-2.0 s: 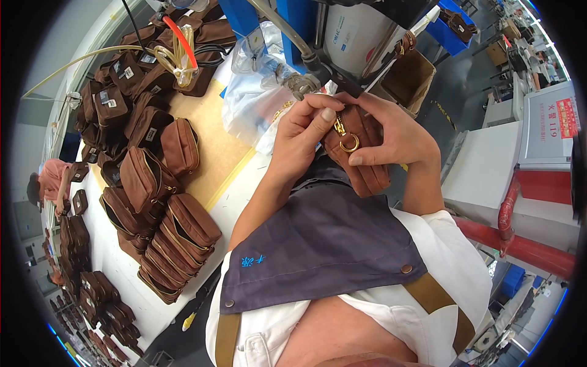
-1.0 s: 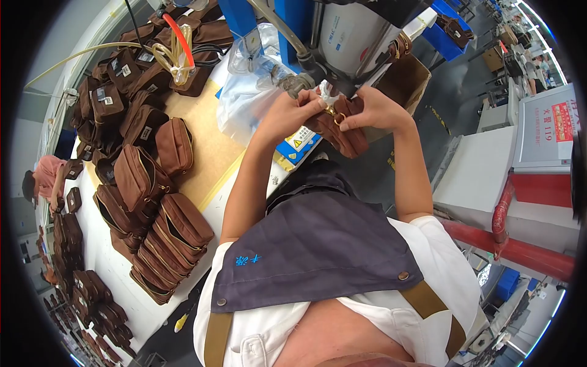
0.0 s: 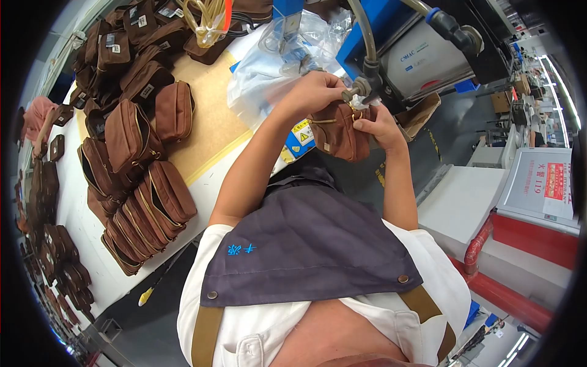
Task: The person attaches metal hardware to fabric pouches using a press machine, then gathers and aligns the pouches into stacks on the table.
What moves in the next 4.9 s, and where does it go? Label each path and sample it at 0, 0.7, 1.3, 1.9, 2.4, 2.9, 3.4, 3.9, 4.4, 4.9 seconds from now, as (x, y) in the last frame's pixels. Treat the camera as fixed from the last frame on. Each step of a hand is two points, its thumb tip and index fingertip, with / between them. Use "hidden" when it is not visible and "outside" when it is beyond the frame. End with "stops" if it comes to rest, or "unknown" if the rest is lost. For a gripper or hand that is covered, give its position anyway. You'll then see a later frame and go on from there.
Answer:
brown zippered pouch: (339, 131) (357, 143) (400, 152) (470, 94) (426, 50) (431, 53) (431, 53) hidden hidden hidden
brown zippered pouch: (131, 135) (131, 135) (131, 135) (131, 135) (131, 135) (131, 135) (122, 131) (118, 130) (207, 139) (210, 135)
gold clasp with ring: (356, 112) (355, 123) (440, 97) (481, 87) hidden hidden hidden hidden hidden hidden
left hand: (345, 96)/(341, 99) (348, 109)/(339, 106) (382, 136)/(383, 130) (280, 131)/(276, 128) (272, 142)/(267, 141) (171, 146)/(151, 139) (146, 155)/(132, 148) (105, 137)/(100, 144) (189, 153)/(184, 155) (223, 148)/(219, 139)
right hand: (354, 122)/(350, 98) (360, 130)/(360, 100) (408, 149)/(406, 124) (477, 87)/(478, 81) (429, 66)/(428, 53) (412, 67)/(408, 64) (329, 105)/(327, 97) (334, 106)/(333, 101) (302, 97)/(302, 95) (306, 93)/(308, 88)

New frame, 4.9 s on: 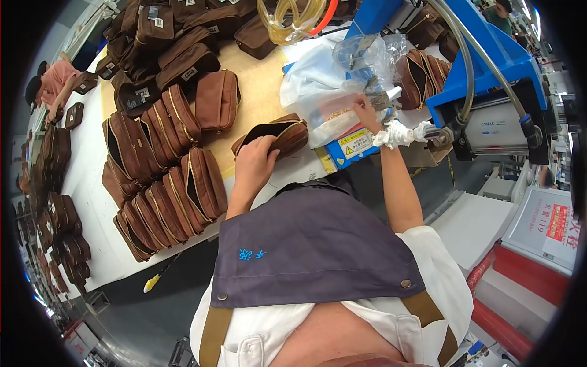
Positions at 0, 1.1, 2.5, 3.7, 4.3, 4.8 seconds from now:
brown zippered pouch: (272, 138) (261, 133) (253, 140) (257, 146) (384, 192) (406, 171)
gold clasp with ring: hidden hidden hidden (300, 137) (378, 188) (406, 155)
left hand: (276, 151)/(274, 141) (266, 146)/(264, 136) (290, 135)/(288, 122) (297, 145)/(293, 136) (373, 181)/(374, 176) (406, 148)/(400, 147)

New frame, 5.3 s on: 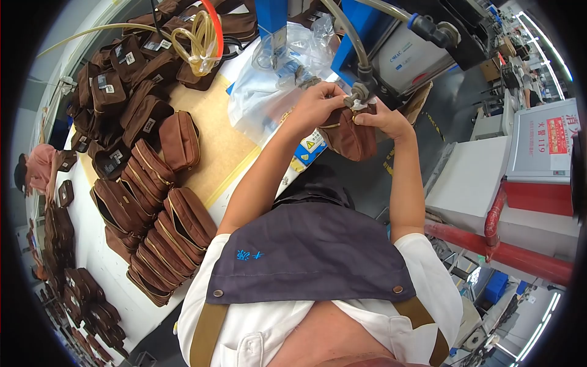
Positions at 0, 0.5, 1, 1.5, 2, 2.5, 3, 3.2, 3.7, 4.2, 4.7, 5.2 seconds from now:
brown zippered pouch: (351, 134) (350, 136) (393, 160) (436, 173) (436, 114) (423, 36) (414, 33) hidden hidden hidden hidden hidden
row of brown zippered pouches: (365, 47) (365, 47) (365, 47) (365, 47) (365, 47) (374, 51) (369, 53) (369, 53) (379, 58) (395, 136) (329, 275) (283, 339)
gold clasp with ring: (355, 117) (354, 116) (387, 161) hidden hidden hidden hidden hidden hidden hidden hidden hidden
left hand: (346, 100)/(343, 103) (344, 97)/(342, 102) (384, 164)/(382, 149) (436, 192)/(434, 190) (431, 105)/(434, 101) (372, 41)/(355, 29) (373, 39)/(351, 29) (382, 41)/(359, 29) (390, 53)/(372, 33) (424, 154)/(403, 135) (352, 323)/(328, 338) outside
right hand: (356, 118)/(350, 97) (354, 116)/(347, 105) (401, 148)/(393, 137) (428, 162)/(430, 171) (448, 112)/(444, 108) (416, 25)/(415, 30) (400, 37)/(404, 32) (396, 44)/(401, 31) (409, 47)/(407, 38) (431, 115)/(420, 100) (346, 271)/(323, 258) (273, 349)/(257, 341)

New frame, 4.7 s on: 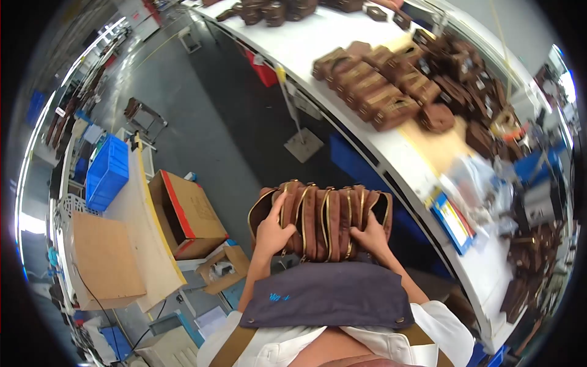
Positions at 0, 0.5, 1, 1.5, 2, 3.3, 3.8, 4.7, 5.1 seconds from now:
row of brown zippered pouches: (321, 222) (229, 157) (198, 104) (184, 63) (182, 39) (213, 2) (215, 4) outside outside
left hand: (291, 224)/(284, 191) (199, 160)/(188, 145) (178, 109)/(171, 106) (167, 60)/(164, 57) (171, 39)/(167, 38) outside (211, 0)/outside outside outside
right hand: (352, 228)/(366, 208) (243, 144)/(253, 133) (204, 87)/(211, 82) (192, 53)/(198, 50) (188, 30)/(193, 27) (214, 1)/outside (214, 3)/(219, 2) outside outside

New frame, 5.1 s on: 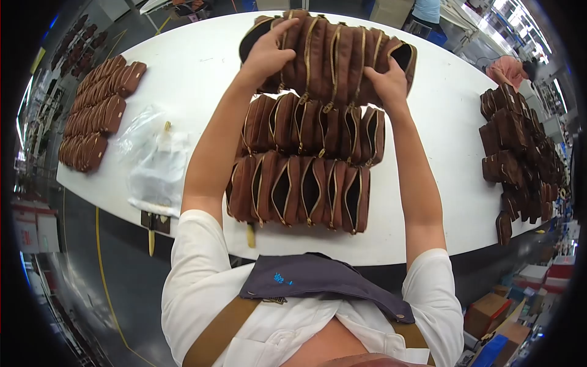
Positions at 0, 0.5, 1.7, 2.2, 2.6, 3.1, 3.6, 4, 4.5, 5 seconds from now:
row of brown zippered pouches: (328, 61) (289, 73) (300, 75) (300, 75) hidden hidden hidden hidden hidden hidden
left hand: (291, 53)/(297, 23) (266, 73)/(270, 57) (259, 53)/(254, 41) unknown
right hand: (367, 68)/(381, 56) (311, 74)/(327, 65) (377, 106)/(378, 96) (409, 301)/(409, 297) (422, 321)/(421, 319) (415, 332)/(412, 331) (450, 316)/(450, 315) (500, 298)/(499, 297) (532, 285)/(531, 285) unknown

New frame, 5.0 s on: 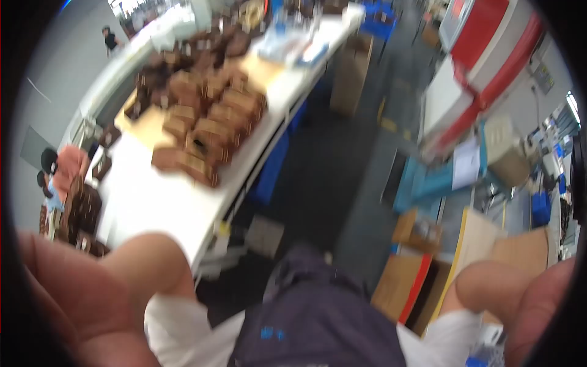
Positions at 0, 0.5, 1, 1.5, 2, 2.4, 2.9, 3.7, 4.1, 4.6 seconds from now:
brown zippered pouch: (233, 77) (233, 77) (233, 77) (233, 77) (231, 74) (231, 69) (271, 75) (272, 70) (272, 62) (265, 66)
right hand: (473, 305)/(514, 276) (383, 19)/(382, 4) outside (310, 44)/(305, 42) (307, 55)/(304, 52) (309, 53)/(308, 51) (303, 32)/(302, 33) outside stops

